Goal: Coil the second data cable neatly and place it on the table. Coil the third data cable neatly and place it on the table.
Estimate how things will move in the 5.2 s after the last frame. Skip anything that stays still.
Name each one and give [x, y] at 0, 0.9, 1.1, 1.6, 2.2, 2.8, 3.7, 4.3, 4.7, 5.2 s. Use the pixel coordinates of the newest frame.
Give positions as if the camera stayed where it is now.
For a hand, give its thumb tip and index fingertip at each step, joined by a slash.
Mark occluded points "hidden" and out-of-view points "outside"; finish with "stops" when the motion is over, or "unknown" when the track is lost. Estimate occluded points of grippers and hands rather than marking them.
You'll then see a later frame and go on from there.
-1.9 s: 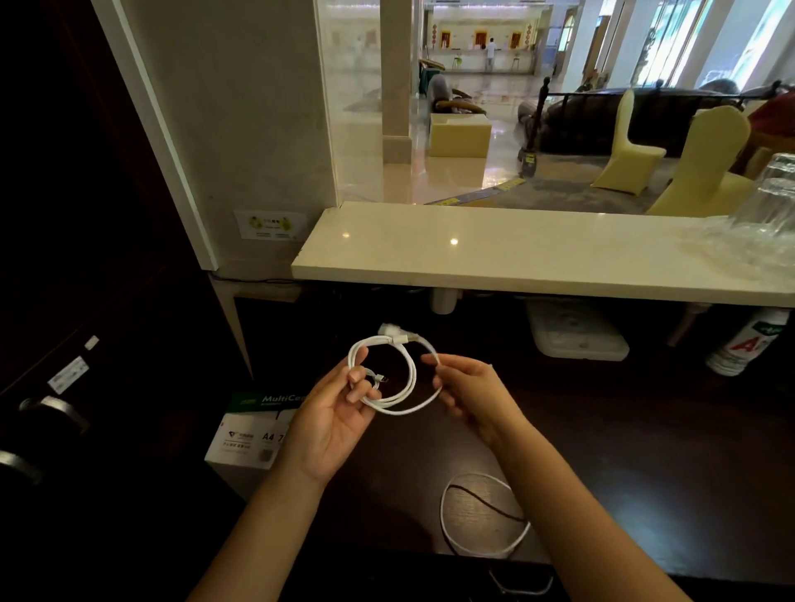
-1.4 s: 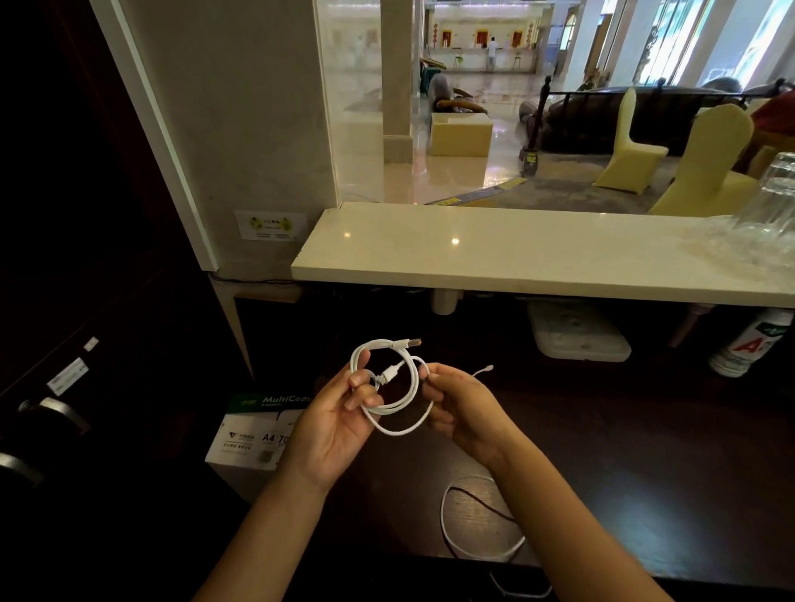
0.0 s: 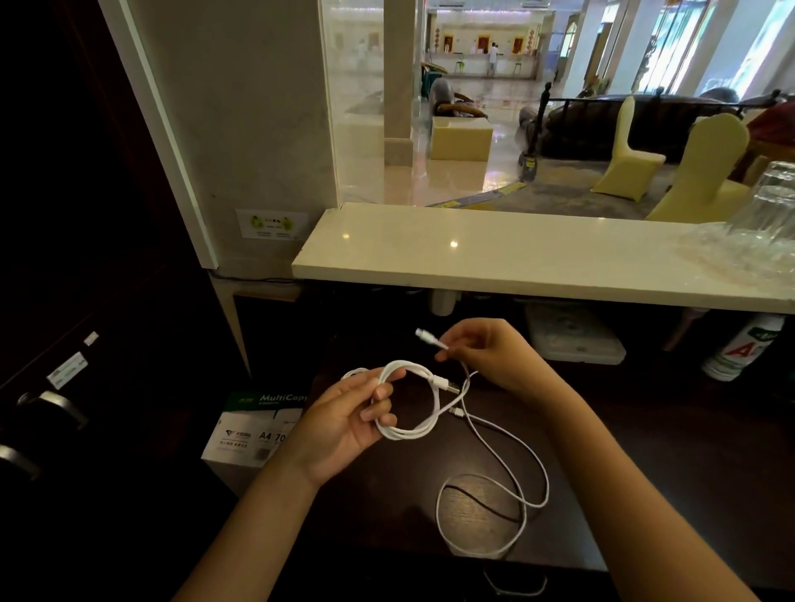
white USB data cable: [410, 397] [399, 410] [392, 380] [400, 391] [401, 401] [383, 400] [359, 373] [359, 380] stops
white USB data cable: [497, 478] [497, 478] [497, 478] [497, 478] [497, 478] [497, 478] [497, 478] [497, 478] [497, 478] [505, 384]
left hand: [383, 379]/[409, 372] [380, 373]/[396, 366] [357, 356]/[390, 360] [372, 371]/[399, 371] [379, 394]/[392, 378] [364, 400]/[368, 388] [345, 365]/[351, 358] [345, 367]/[343, 356] [451, 458]/[444, 427] [476, 549]/[493, 492]
right hand: [451, 349]/[437, 345] [383, 374]/[376, 362] [395, 346]/[396, 350] [391, 353]/[394, 364] [404, 369]/[406, 375] [401, 389]/[399, 389] [371, 382]/[374, 383] [376, 389]/[377, 391] [505, 467]/[512, 444] [509, 532]/[503, 509]

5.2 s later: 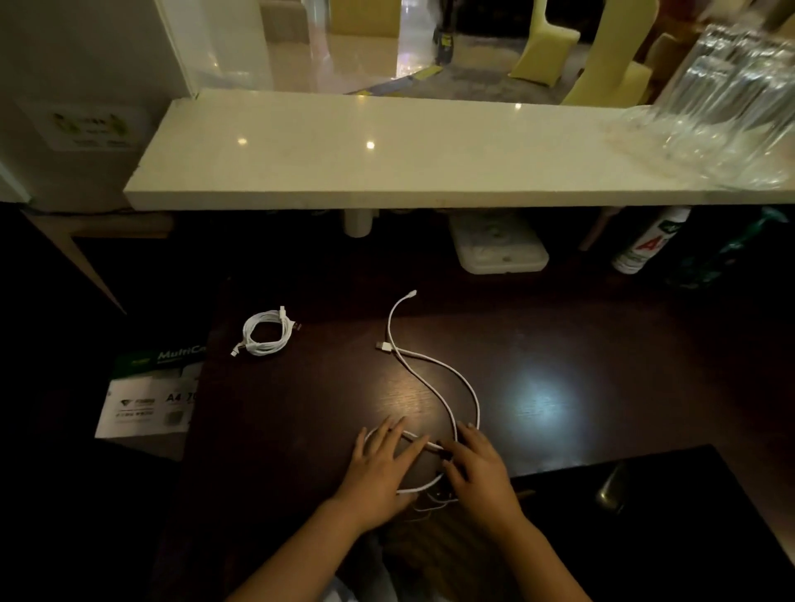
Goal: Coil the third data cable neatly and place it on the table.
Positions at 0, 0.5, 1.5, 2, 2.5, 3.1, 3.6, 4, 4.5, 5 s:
white USB data cable: [435, 407] [408, 395] [360, 397] [349, 379] [346, 373] [371, 404] [377, 388] [371, 401] [365, 401] [381, 384]
left hand: [415, 486]/[428, 428] [362, 421]/[349, 401] [285, 276]/[313, 291] [276, 342]/[281, 363] [329, 305]/[351, 300] [369, 387]/[388, 383] [383, 351]/[386, 318] [358, 345]/[362, 343] [357, 353]/[358, 367] [337, 348]/[367, 340]
right hand: [446, 462]/[439, 440] [423, 425]/[429, 429] [396, 320]/[402, 332] [489, 265]/[477, 286] [387, 349]/[399, 332] [375, 340]/[374, 334] [383, 320]/[387, 315] [379, 377]/[367, 369] [363, 371]/[364, 323] [407, 321]/[405, 317]

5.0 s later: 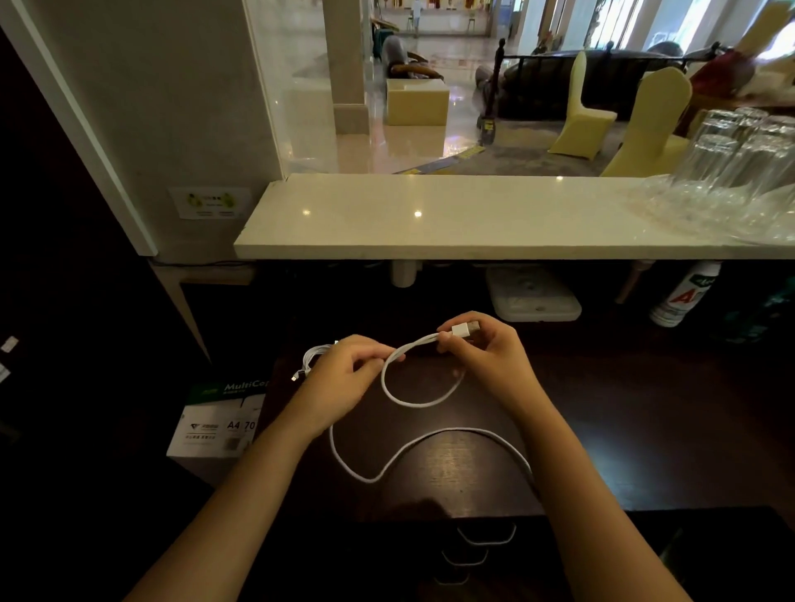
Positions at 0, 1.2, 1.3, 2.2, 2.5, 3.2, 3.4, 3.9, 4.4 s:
white USB data cable: [417, 400] [423, 404] [423, 405] [398, 360] [399, 356] [368, 352] [369, 354] [375, 380] [357, 357]
left hand: [383, 358]/[407, 353] [379, 337]/[406, 344] [398, 341]/[421, 333] [378, 314]/[395, 311] [375, 322]/[392, 319] [343, 297]/[357, 297] [335, 303]/[352, 302] [344, 358]/[357, 368] [351, 349]/[369, 345]
right hand: [439, 337]/[437, 333] [449, 333]/[448, 330] [439, 332]/[437, 326] [420, 348]/[412, 332] [431, 334]/[423, 330] [414, 438]/[401, 446] [427, 427]/[424, 437] [410, 322]/[415, 341] [367, 337]/[370, 331]

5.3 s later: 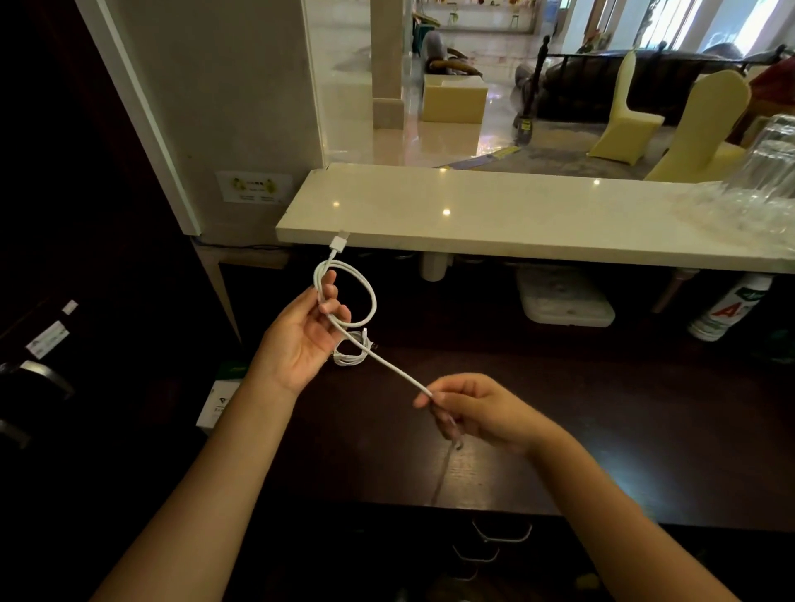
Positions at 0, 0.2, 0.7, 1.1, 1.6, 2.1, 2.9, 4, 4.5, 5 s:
white USB data cable: [352, 308] [369, 309] [389, 341] [393, 351] [377, 334] [384, 319] [375, 317] [404, 336] [407, 345] [413, 349]
left hand: [322, 285]/[339, 273] [340, 285]/[359, 276] [369, 333]/[386, 329] [377, 354]/[399, 351] [369, 330]/[389, 321] [358, 316]/[371, 313] [359, 335]/[375, 335] [382, 347]/[397, 356] [385, 356]/[401, 364] [387, 360]/[404, 373]
right hand: [428, 398]/[411, 406] [446, 389]/[449, 401] [470, 313]/[482, 326] [438, 284]/[422, 298] [378, 347]/[371, 327] [401, 340]/[388, 347] [426, 370]/[422, 364] [439, 371]/[426, 374] [411, 354]/[422, 309] [444, 304]/[438, 306]

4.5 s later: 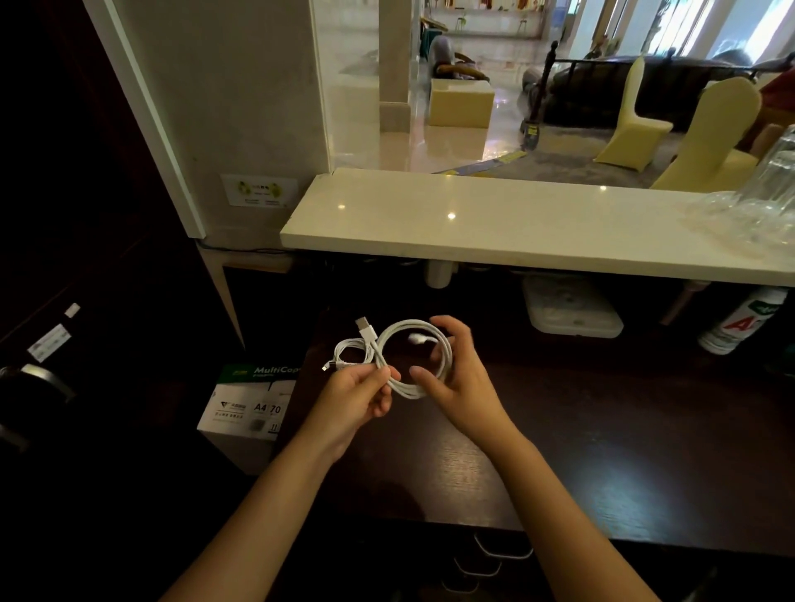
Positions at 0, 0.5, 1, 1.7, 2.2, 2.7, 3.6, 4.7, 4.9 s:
white USB data cable: [411, 357] [417, 362] [420, 340] [404, 372] [409, 386] [405, 390] [376, 385] [355, 348] [355, 350]
left hand: [389, 368]/[405, 377] [391, 373]/[408, 387] [392, 346]/[409, 354] [379, 357]/[389, 374] [389, 366]/[401, 386] [382, 370]/[394, 386] [357, 392]/[353, 372] [340, 339]/[342, 328] [338, 341]/[341, 331]
right hand: [415, 368]/[427, 321] [450, 317]/[443, 319] [485, 319]/[473, 299] [441, 353]/[411, 365] [410, 349]/[409, 326] [409, 361]/[408, 367] [397, 373]/[398, 383] [360, 361]/[357, 368] [360, 361]/[357, 370]

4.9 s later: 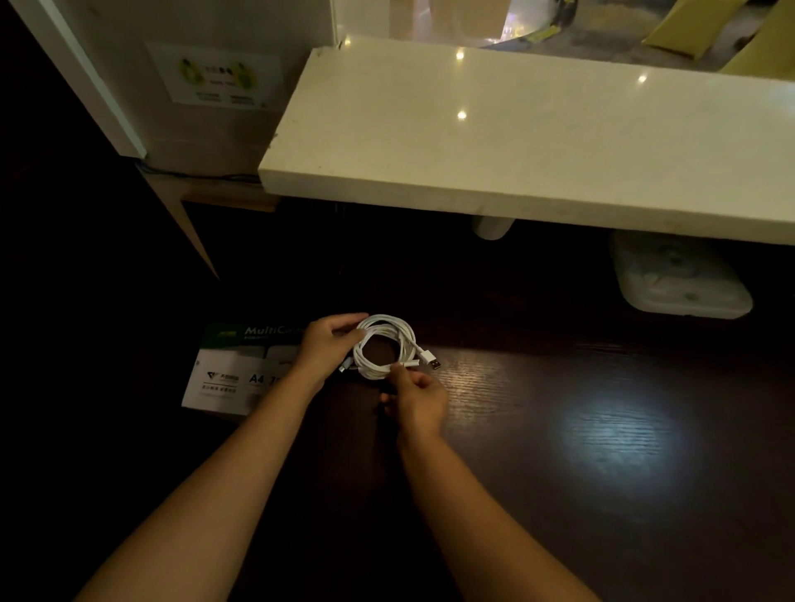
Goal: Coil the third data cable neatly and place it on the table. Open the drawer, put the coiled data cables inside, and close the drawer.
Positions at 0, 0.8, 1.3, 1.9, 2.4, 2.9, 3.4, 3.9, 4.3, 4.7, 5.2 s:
dark wooden drawer with metal handle: outside outside outside outside [573, 568] outside outside outside [556, 595] stops
left hand: [361, 332]/[363, 313] [449, 466]/[431, 417] [539, 595]/[511, 523] outside/[497, 547] outside/[499, 569] outside/[512, 593] outside/[514, 595] outside outside outside [376, 535]/[355, 488]
right hand: [394, 364]/[391, 376] [483, 479]/[496, 437] outside/[630, 568] outside/[575, 599] outside outside outside outside outside outside [452, 543]/[457, 466]

